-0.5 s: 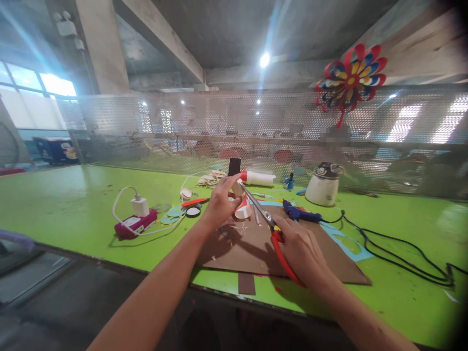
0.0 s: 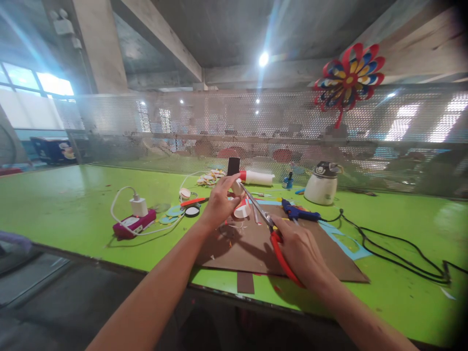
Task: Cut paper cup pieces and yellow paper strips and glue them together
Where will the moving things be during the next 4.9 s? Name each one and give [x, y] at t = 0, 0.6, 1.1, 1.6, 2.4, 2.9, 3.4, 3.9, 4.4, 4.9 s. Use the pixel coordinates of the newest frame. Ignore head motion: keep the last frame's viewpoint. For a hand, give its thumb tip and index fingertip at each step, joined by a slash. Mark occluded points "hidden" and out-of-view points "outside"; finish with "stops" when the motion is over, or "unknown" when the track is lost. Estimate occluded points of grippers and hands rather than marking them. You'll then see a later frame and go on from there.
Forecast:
scissors with red and yellow handles: [274, 232] [276, 233] [282, 226] [279, 227] [279, 230] [278, 247] stops
round white paper cup base: [238, 187] [236, 188] [235, 185] [238, 185] [233, 189] [220, 189] [223, 192] [222, 194] stops
left hand: [238, 197]/[243, 175] [241, 199]/[241, 179] [243, 197]/[239, 175] [244, 199]/[243, 173] [225, 181]/[242, 185] [215, 176]/[228, 188] [218, 178]/[227, 191] [220, 179]/[229, 194] [221, 182]/[230, 196] [221, 183]/[229, 197]
right hand: [278, 234]/[267, 224] [274, 241]/[259, 231] [279, 230]/[270, 217] [276, 229]/[268, 223] [279, 230]/[270, 215] [265, 252]/[253, 242] [275, 246]/[260, 248] [273, 246]/[259, 248] [272, 246]/[260, 248] [269, 245]/[259, 252]

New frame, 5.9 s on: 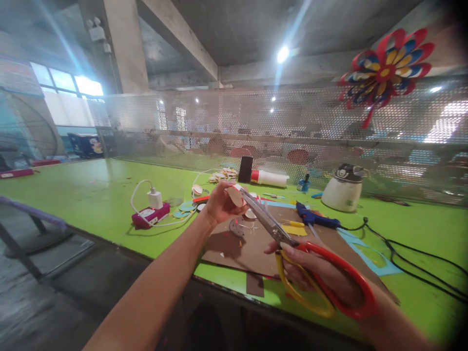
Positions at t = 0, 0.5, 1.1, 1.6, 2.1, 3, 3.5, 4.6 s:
right hand: [282, 246]/[266, 253] [282, 248]/[268, 251] [281, 246]/[266, 257] [280, 248]/[280, 273] [280, 246]/[290, 280] [289, 247]/[273, 256] [284, 245]/[270, 254] [280, 248]/[288, 280]

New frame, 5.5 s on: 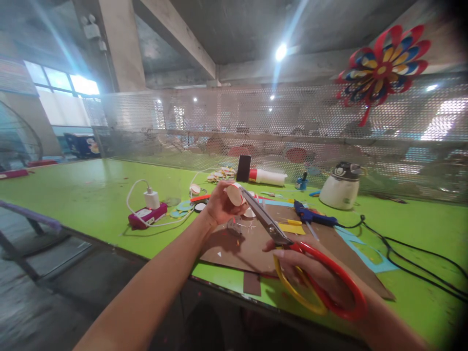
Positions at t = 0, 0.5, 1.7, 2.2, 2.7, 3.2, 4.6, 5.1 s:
scissors with red and yellow handles: [289, 248] [291, 248] [288, 248] [289, 248] [290, 249] [291, 249] [285, 236] [287, 250]
left hand: [234, 181]/[239, 198] [236, 183]/[243, 198] [234, 183]/[239, 198] [236, 183]/[240, 198] [235, 183]/[241, 200] [237, 184]/[239, 200] [231, 178]/[243, 191] [236, 183]/[248, 194]
right hand: [277, 251]/[270, 258] [275, 248]/[291, 281] [277, 251]/[299, 281] [277, 252]/[297, 281] [276, 248]/[299, 281] [282, 258]/[300, 281] [286, 238]/[285, 235] [261, 207]/[263, 211]

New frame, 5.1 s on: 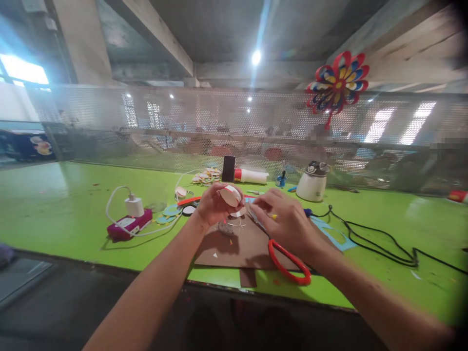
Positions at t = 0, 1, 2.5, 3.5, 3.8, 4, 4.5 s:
round white paper cup base: [231, 196] [241, 204] [245, 200] [251, 201] [243, 191] [245, 187] [254, 194]
left hand: [228, 185]/[240, 194] [244, 189]/[248, 204] [240, 201]/[249, 186] [246, 207]/[257, 197] [242, 195]/[249, 183] [246, 193]/[247, 181] [257, 204]/[255, 186]
right hand: [253, 206]/[254, 209] [255, 203]/[254, 210] [262, 202]/[255, 201] [261, 205]/[256, 200] [263, 201]/[256, 202] [253, 208]/[248, 206] [260, 205]/[255, 205]

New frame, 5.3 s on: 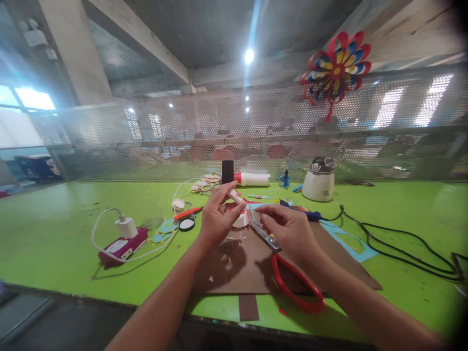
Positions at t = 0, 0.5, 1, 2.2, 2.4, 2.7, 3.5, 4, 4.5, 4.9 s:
scissors with red and yellow handles: [279, 253] [279, 253] [279, 253] [279, 253] [279, 253] [279, 253] [281, 255] [288, 253] [297, 245] [310, 232]
round white paper cup base: [237, 198] [225, 192] [218, 187] [217, 187] [216, 188] [217, 186] [207, 188] [210, 187] [212, 185] [222, 189]
left hand: [245, 205]/[238, 184] [236, 197]/[224, 181] [225, 192]/[216, 179] [221, 190]/[212, 179] [217, 190]/[213, 181] [214, 191]/[214, 181] [197, 183]/[213, 182] [199, 185]/[214, 182] [218, 194]/[210, 172] [230, 198]/[218, 174]
right hand: [262, 216]/[253, 213] [277, 227]/[273, 232] [283, 240]/[286, 246] [282, 240]/[285, 245] [284, 246]/[283, 244] [285, 250]/[285, 245] [288, 260]/[276, 243] [295, 262]/[283, 245] unknown

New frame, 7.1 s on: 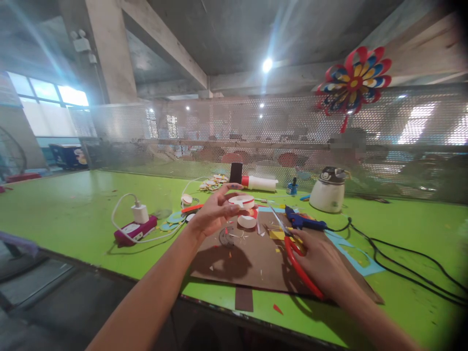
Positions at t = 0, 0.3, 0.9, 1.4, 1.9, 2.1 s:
scissors with red and yellow handles: [290, 242] [298, 235] [288, 248] stops
round white paper cup base: [242, 202] [235, 201] [248, 207] [252, 207] [253, 203] [252, 202]
left hand: [239, 207]/[241, 189] [228, 190]/[241, 194] [244, 199]/[257, 204] [246, 196]/[257, 205] [247, 202]/[254, 200] [247, 199]/[254, 198]
right hand: [291, 247]/[286, 233] [292, 246]/[288, 219] [280, 251]/[282, 234] [282, 247]/[281, 236] stops

